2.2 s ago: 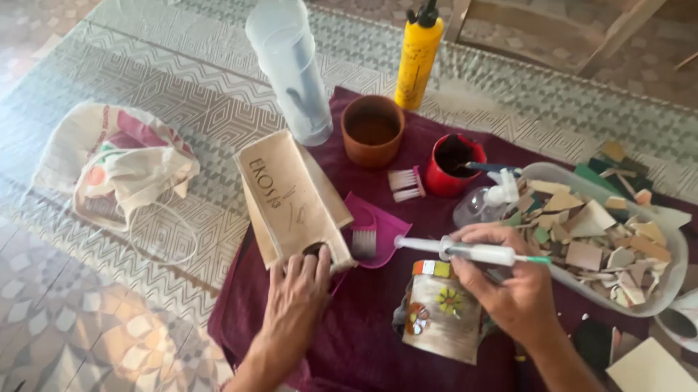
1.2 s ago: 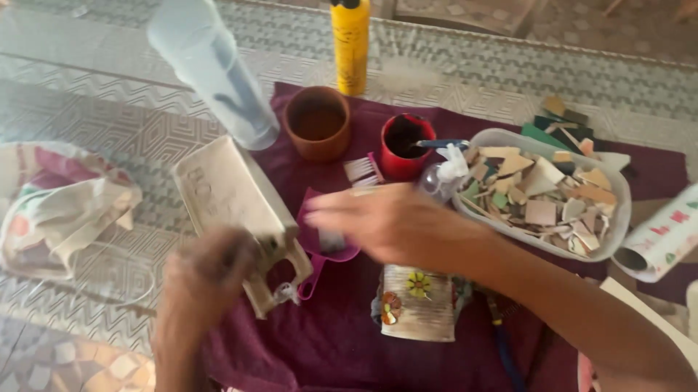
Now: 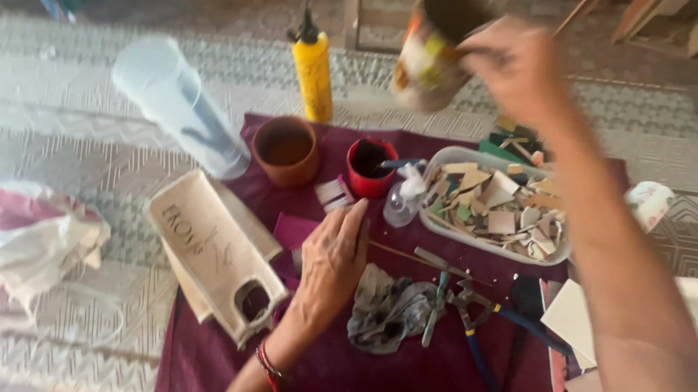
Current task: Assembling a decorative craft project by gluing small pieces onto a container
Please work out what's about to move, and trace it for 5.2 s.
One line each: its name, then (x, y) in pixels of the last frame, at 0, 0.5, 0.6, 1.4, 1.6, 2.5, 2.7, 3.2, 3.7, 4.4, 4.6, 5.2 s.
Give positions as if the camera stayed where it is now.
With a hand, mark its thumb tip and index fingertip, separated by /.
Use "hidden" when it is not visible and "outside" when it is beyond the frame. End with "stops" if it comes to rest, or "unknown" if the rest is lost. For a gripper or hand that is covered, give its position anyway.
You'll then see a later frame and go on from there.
mosaic-decorated tin can: (434, 54) (378, 104) (379, 105) (342, 68) (273, 103) (275, 126) (276, 124) (264, 96) (314, 32) (277, 87) (273, 99) (277, 106)
terracotta pot: (286, 151) (286, 151) (286, 151) (286, 151) (286, 151) (286, 151) (286, 151) (286, 151) (294, 130) (298, 150) (299, 159) (298, 160)
left hand: (363, 222)/(364, 201) (367, 247)/(372, 232) (363, 252)/(374, 235) (376, 264)/(380, 253) (379, 266)/(382, 258) (381, 268)/(384, 263) (383, 269)/(384, 267) (334, 236)/(341, 213) (258, 126)/(264, 123) (278, 154)/(269, 146) (287, 170)/(285, 163) (296, 178)/(270, 155)
right hand: (467, 58)/(461, 45) (393, 101)/(385, 97) (394, 101)/(387, 93) (391, 71)/(370, 65) (314, 97)/(304, 100) (314, 125)/(289, 118) (313, 135)/(288, 121) (299, 96)/(275, 86) (365, 56)/(344, 27) (307, 85)/(295, 93) (305, 89)/(286, 92) (321, 87)/(304, 104)

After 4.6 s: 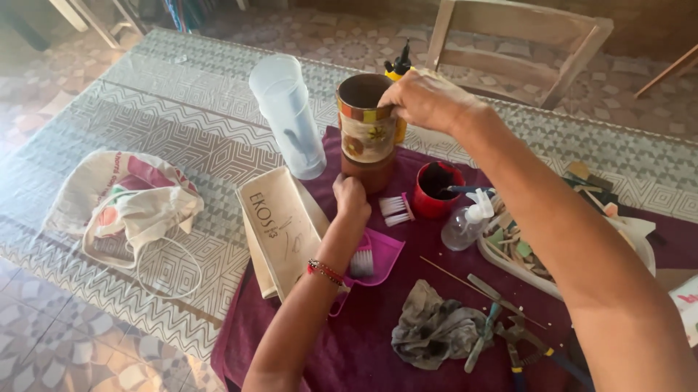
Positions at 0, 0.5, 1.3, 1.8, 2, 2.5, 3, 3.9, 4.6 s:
stained grey rag: (436, 328) (436, 328) (436, 328) (458, 331) (445, 309) (422, 363) (465, 359) (452, 350) (452, 350)
white rectangular tile: outside outside outside outside outside outside outside (543, 255) (553, 269)
teal-handled brush: (482, 336) (482, 336) (482, 336) (482, 336) (499, 337) (510, 347) (507, 355) stops
left hand: (356, 183)/(355, 176) (365, 190)/(344, 166) (414, 278)/(428, 264) (427, 339)/(437, 337) (397, 299)/(405, 296) (429, 383)/(429, 386) (467, 378)/(477, 360) (549, 307)/(550, 306) (570, 191)/(561, 181)
right hand: (399, 113)/(381, 113) (411, 113)/(393, 125) (471, 224)/(452, 209) (490, 379)/(483, 369) (514, 376)/(505, 362) (529, 381)/(521, 371) outside (572, 278)/(569, 250) (572, 209)/(571, 187)

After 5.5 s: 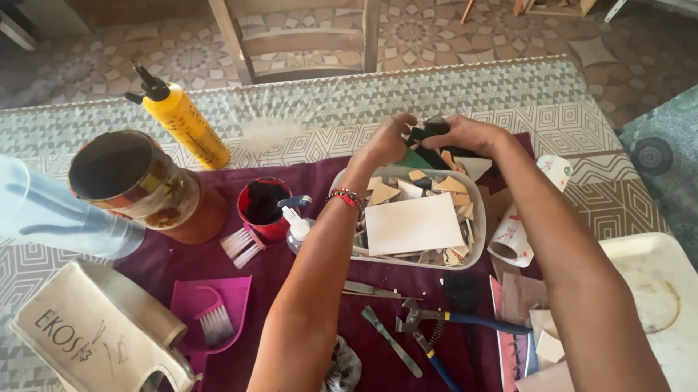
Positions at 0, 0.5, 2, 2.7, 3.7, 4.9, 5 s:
bunch of dark green and tan tile pieces: (425, 142) (430, 138) (388, 223) (377, 223) (377, 223) hidden hidden
bunch of pale green, black and pink tile pieces: (467, 166) (467, 166) (467, 166) (444, 156) (452, 151) (416, 223) (416, 221)
left hand: (410, 151)/(415, 122) (406, 146)/(412, 115) (390, 186)/(382, 162) (406, 165)/(408, 152) (434, 149)/(434, 104) (424, 219)/(388, 187) (424, 217)/(390, 185)
right hand: (415, 147)/(419, 142) (427, 132)/(432, 124) (367, 185)/(359, 173) (436, 177)/(449, 154) (439, 169)/(441, 157) (431, 155)/(433, 148) (424, 169)/(434, 156)

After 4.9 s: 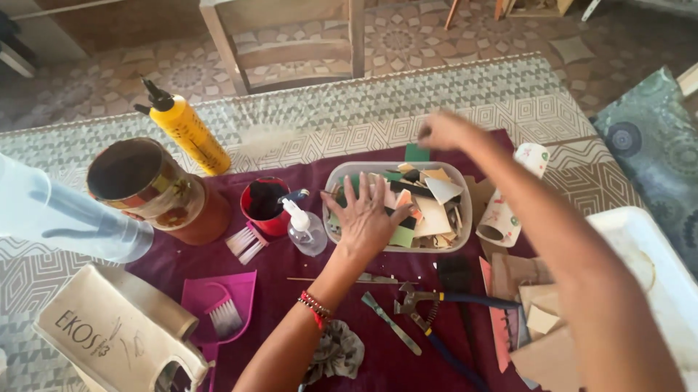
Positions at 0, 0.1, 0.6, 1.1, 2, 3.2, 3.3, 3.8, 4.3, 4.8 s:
bunch of pale green, black and pink tile pieces: (406, 212) (406, 210) (368, 211) (373, 213) (380, 178) stops
small green square tile: (418, 152) (415, 151) (407, 155) (399, 156) (421, 154) stops
plastic tub of tile shards: (398, 207) (398, 207) (398, 207) (398, 207) (399, 207) (409, 171) (407, 177) (406, 183) stops
stack of brown and pink tiles: (526, 319) (526, 319) (526, 319) (526, 319) (526, 319) (526, 319) (526, 319) (526, 319) (537, 306) (539, 291)
left hand: (413, 207)/(379, 180) (412, 205)/(381, 178) (461, 215)/(465, 205) (418, 214)/(395, 182) (370, 243)/(369, 244) (383, 215)/(387, 208) (382, 217)/(382, 212) (481, 283)/(472, 264) (525, 283)/(498, 252) (517, 276)/(501, 253)
right hand: (418, 150)/(421, 144) (413, 165)/(423, 152) (411, 168)/(406, 155) (403, 166)/(392, 162) (448, 173)/(445, 165) (454, 139)/(452, 134) (456, 152)/(456, 142) (582, 303)/(598, 281) (481, 346)/(544, 309) (502, 351)/(543, 304)

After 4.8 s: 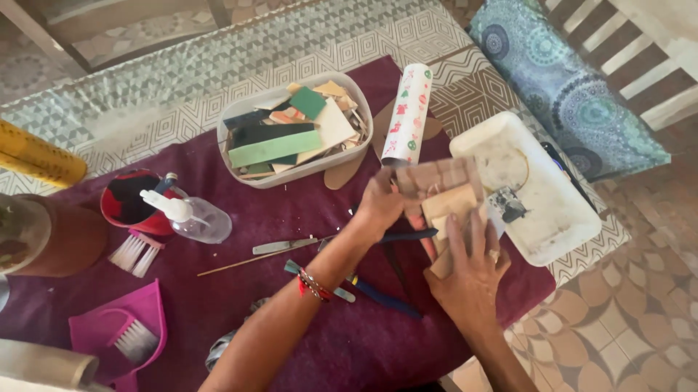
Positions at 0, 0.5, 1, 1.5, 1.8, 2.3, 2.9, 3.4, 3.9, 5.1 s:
mosaic-decorated tin can: (20, 233) (20, 233) (20, 233) (20, 233) (20, 233) (20, 233) outside outside outside (22, 241)
terracotta pot: (72, 240) (72, 240) (72, 240) (72, 240) (72, 240) (72, 240) (69, 229) outside (261, 304) (266, 332)
stained grey rag: (226, 346) (226, 346) (226, 346) (226, 346) (203, 386) outside stops
stack of brown and pink tiles: (445, 207) (380, 109) (277, 120) (288, 122) stops
teal-handled brush: (323, 282) (323, 282) (323, 282) (323, 282) (292, 268) (333, 232) (353, 236) stops
blue-handled tile nippers: (369, 267) (369, 267) (369, 267) (369, 267) (369, 267) (378, 223) (381, 217) stops
left hand: (425, 198)/(408, 181) (359, 125)/(342, 113) (263, 131)/(249, 129) (284, 308)/(295, 293) (262, 373)/(270, 359) outside/(137, 391) outside outside (10, 220)/outside (210, 360)/(223, 365)
right hand: (428, 271)/(451, 217) (415, 174)/(395, 117) (331, 148)/(282, 118) (314, 176)/(300, 124) (300, 306)/(284, 304) (320, 266)/(309, 266) (17, 312)/(34, 206) outside (253, 348)/(245, 268) outside/(270, 298)

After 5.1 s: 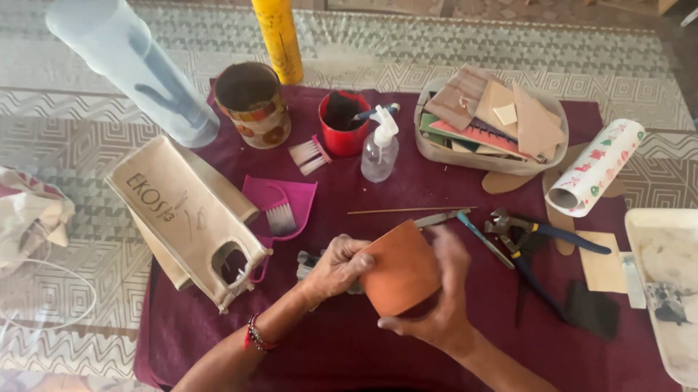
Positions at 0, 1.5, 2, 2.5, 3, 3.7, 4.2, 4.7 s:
stained grey rag: (311, 269) (357, 232) (335, 241) hidden hidden hidden hidden hidden
stack of brown and pink tiles: (494, 113) (494, 113) (494, 113) (499, 105) (500, 107) (521, 108) (533, 108) (543, 105)
left hand: (368, 257)/(357, 272) (327, 239)/(364, 204) (433, 173)/(496, 118) (490, 119)/(479, 89) (478, 141)/(480, 102) (472, 142)/(490, 106) (465, 136)/(478, 112) (479, 140)/(501, 111)
right hand: (384, 324)/(444, 237) (447, 286)/(441, 221) (498, 124)/(533, 81) (494, 135)/(521, 92) (499, 129)/(520, 98) (524, 123)/(549, 97) (546, 119)/(574, 93) (552, 116)/(580, 88)

